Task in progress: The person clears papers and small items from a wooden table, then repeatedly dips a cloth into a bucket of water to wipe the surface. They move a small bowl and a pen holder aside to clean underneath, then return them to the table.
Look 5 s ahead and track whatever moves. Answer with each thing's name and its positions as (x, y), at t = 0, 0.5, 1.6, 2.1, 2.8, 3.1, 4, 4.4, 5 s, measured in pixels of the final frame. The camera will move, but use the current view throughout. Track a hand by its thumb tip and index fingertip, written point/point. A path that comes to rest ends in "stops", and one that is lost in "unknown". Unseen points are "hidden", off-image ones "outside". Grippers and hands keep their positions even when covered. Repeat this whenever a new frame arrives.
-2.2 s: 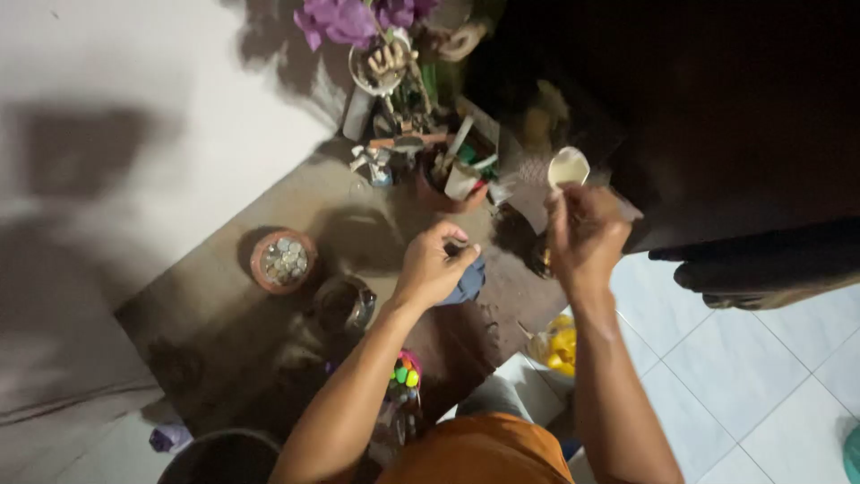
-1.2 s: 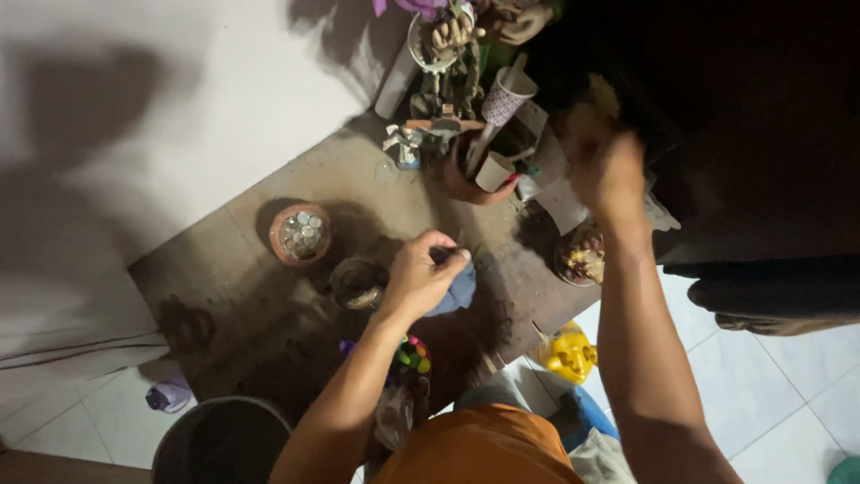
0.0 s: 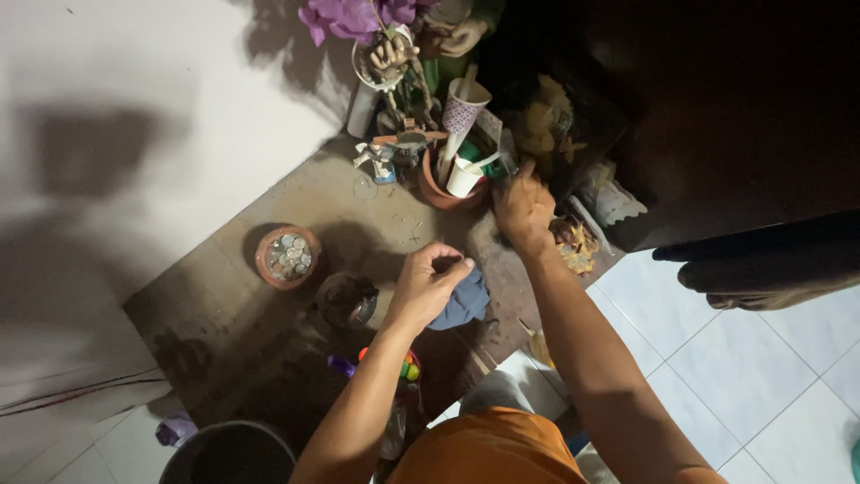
blue-grey cloth: (464, 298) (469, 298) (441, 359) (404, 381) (390, 410) (401, 418) outside outside outside
bunch of white papers: (508, 159) (522, 188) (536, 307) (497, 347) (458, 400) (421, 418) outside outside outside
left hand: (469, 263)/(463, 261) (465, 273)/(476, 255) (448, 298)/(449, 290) (408, 328)/(409, 315) (388, 347)/(396, 344) (410, 370)/(412, 354) (556, 462)/(576, 423) (599, 482)/(609, 460) outside
right hand: (529, 170)/(522, 165) (522, 186)/(538, 181) (563, 271)/(567, 266) (556, 289)/(559, 283) (544, 307)/(545, 306) (519, 312)/(523, 303) (627, 421)/(635, 411) (677, 453)/(698, 446) outside

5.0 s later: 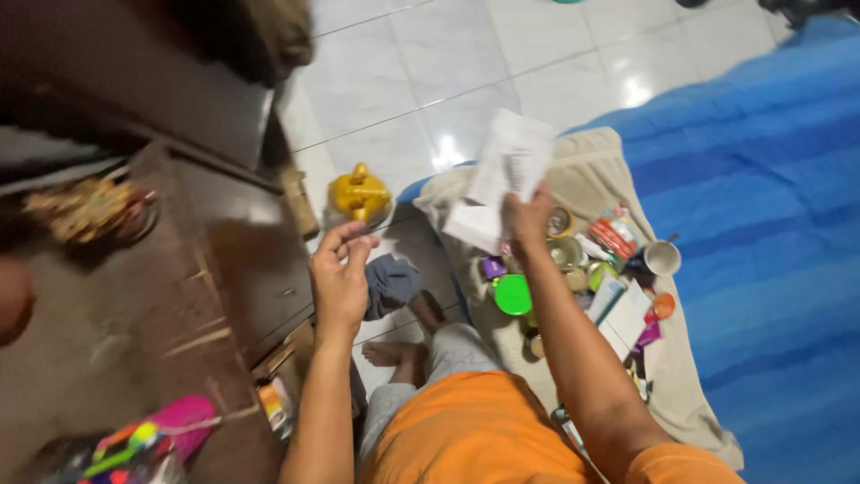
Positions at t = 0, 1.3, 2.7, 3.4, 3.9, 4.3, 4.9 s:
blue-grey cloth: (390, 284) (222, 328) (181, 266) (143, 251) (67, 302) outside outside
bunch of white papers: (504, 175) (525, 367) hidden hidden hidden hidden hidden
left hand: (367, 240)/(366, 223) (191, 350)/(155, 330) (57, 344)/(58, 342) (131, 311)/(117, 304) (73, 313)/(72, 315) outside outside
right hand: (503, 192)/(516, 177) (233, 331)/(234, 300) (137, 257)/(158, 272) (89, 240)/(99, 256) (53, 282)/(47, 288) outside outside

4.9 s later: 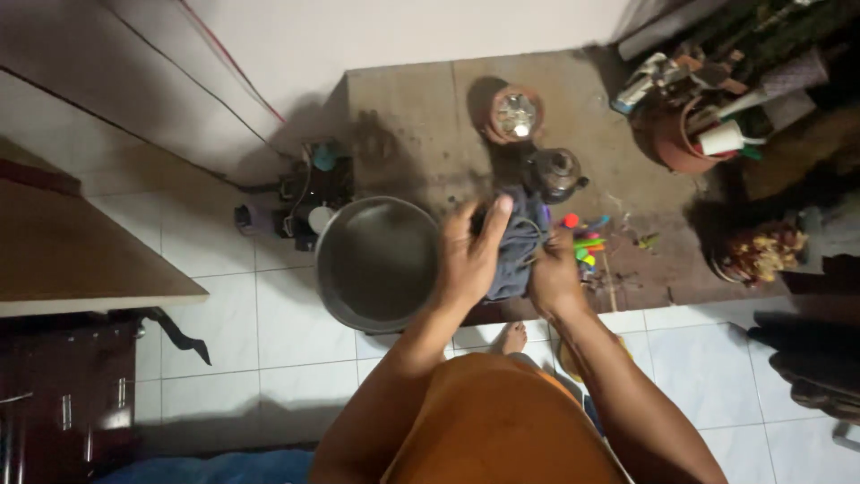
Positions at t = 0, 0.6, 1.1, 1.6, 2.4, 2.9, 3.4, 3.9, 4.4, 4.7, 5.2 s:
blue-grey cloth: (512, 242) (388, 255) (395, 264) (385, 255) (394, 261) (386, 253) (356, 253) hidden hidden hidden (354, 261)
left hand: (505, 200)/(506, 213) (366, 246)/(348, 213) (391, 288)/(391, 242) (386, 256)/(380, 230) (375, 276)/(388, 242) (384, 258)/(376, 218) (346, 214)/(370, 222) (362, 208)/(379, 214) (379, 214)/(383, 209) (387, 216)/(384, 203) (389, 233)/(376, 202)
right hand: (511, 230)/(501, 225) (410, 259)/(410, 243) (410, 238)/(417, 250) (388, 243)/(400, 254) (389, 242)/(389, 244) (394, 228)/(396, 228) (358, 232)/(345, 219) (351, 209)/(350, 238) (373, 208)/(364, 227) (375, 208)/(367, 226) (365, 199)/(356, 222)

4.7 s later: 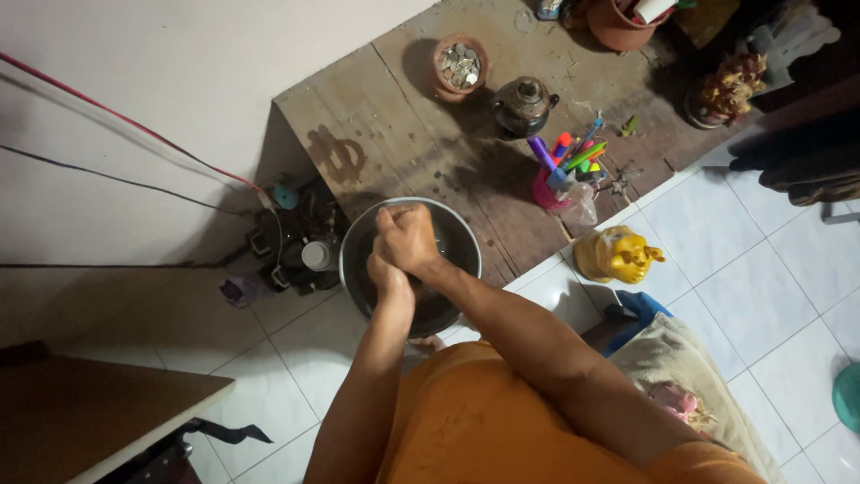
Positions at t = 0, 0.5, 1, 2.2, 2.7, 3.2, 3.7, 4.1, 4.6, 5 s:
blue-grey cloth: hidden (399, 268) (368, 229) (366, 218) (422, 196) (425, 201) (412, 203) (397, 214) (441, 157) (468, 152)
left hand: (409, 210)/(395, 201) (421, 225)/(390, 203) (336, 249)/(337, 241) (355, 228)/(336, 205) (409, 185)/(407, 170) (420, 196)/(409, 187) (427, 212)/(408, 208) (408, 218)/(385, 217) (441, 160)/(427, 142) (467, 150)/(452, 128)
right hand: (385, 211)/(385, 232) (379, 205)/(381, 231) (399, 197)/(398, 183) (401, 226)/(399, 182) (487, 186)/(479, 181) (631, 110)/(614, 105) (547, 19)/(551, 18) (560, 70)/(553, 58) (595, 84)/(586, 65) (617, 112)/(628, 122)

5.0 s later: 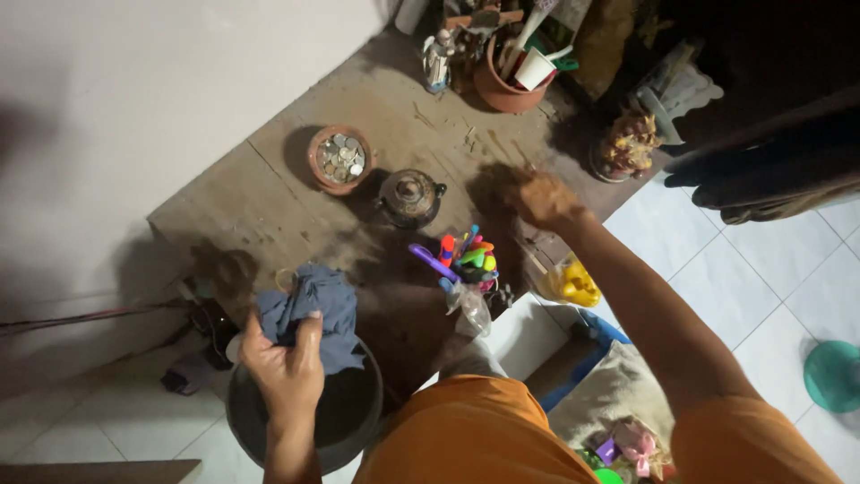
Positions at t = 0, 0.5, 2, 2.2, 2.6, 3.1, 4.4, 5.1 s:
blue-grey cloth: (314, 312) (328, 317) (431, 320) (422, 318) (380, 312) (391, 295) (422, 288) (436, 297)
left hand: (312, 312)/(292, 289) (329, 315)/(312, 291) (429, 326)/(415, 297) (418, 322)/(403, 302) (381, 318)/(358, 290) (389, 299)/(375, 286) (421, 292)/(404, 268) (436, 303)/(426, 283)
right hand: (505, 197)/(522, 201) (547, 252)/(539, 246) (593, 258)/(588, 245) (573, 197)/(561, 180) (517, 123)/(533, 112) (525, 127)/(531, 122) (512, 172)/(505, 166) (545, 267)/(526, 251)

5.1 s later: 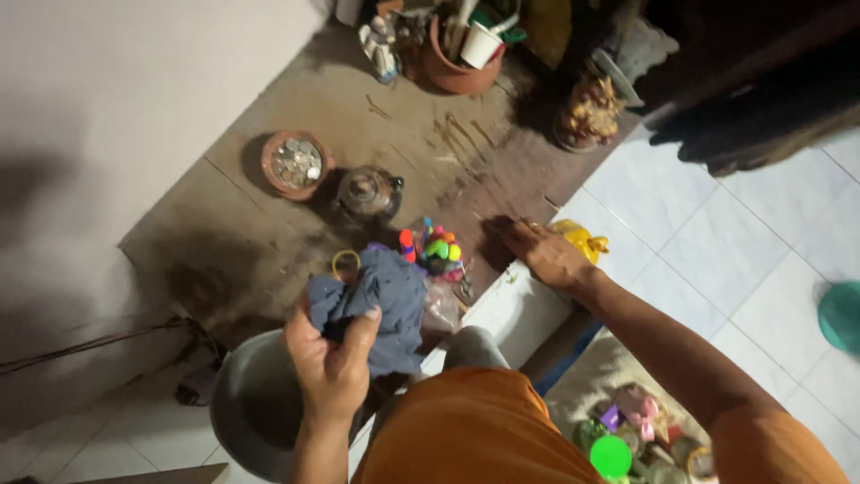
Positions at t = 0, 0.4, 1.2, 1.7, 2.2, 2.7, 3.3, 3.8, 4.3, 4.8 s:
blue-grey cloth: (372, 307) (362, 345) (512, 216) (409, 90) (269, 46) (291, 90) (327, 101) (370, 125) (468, 148) (493, 134)
left hand: (372, 312)/(362, 293) (363, 348)/(352, 329) (492, 220)/(483, 229) (298, 51)/(313, 42) (179, 90)/(155, 72) (224, 112)/(215, 98) (264, 167)/(256, 155) (303, 191)/(296, 177) (326, 199)/(319, 183) (348, 224)/(342, 209)
right hand: (521, 251)/(501, 237) (548, 283)/(542, 273) (543, 203)/(542, 207) (487, 53)/(434, 72) (316, 19)/outside (280, 93)/(302, 45) (348, 122)/(340, 80) (375, 146)/(357, 117) (494, 139)/(481, 110) (481, 154)/(479, 130)

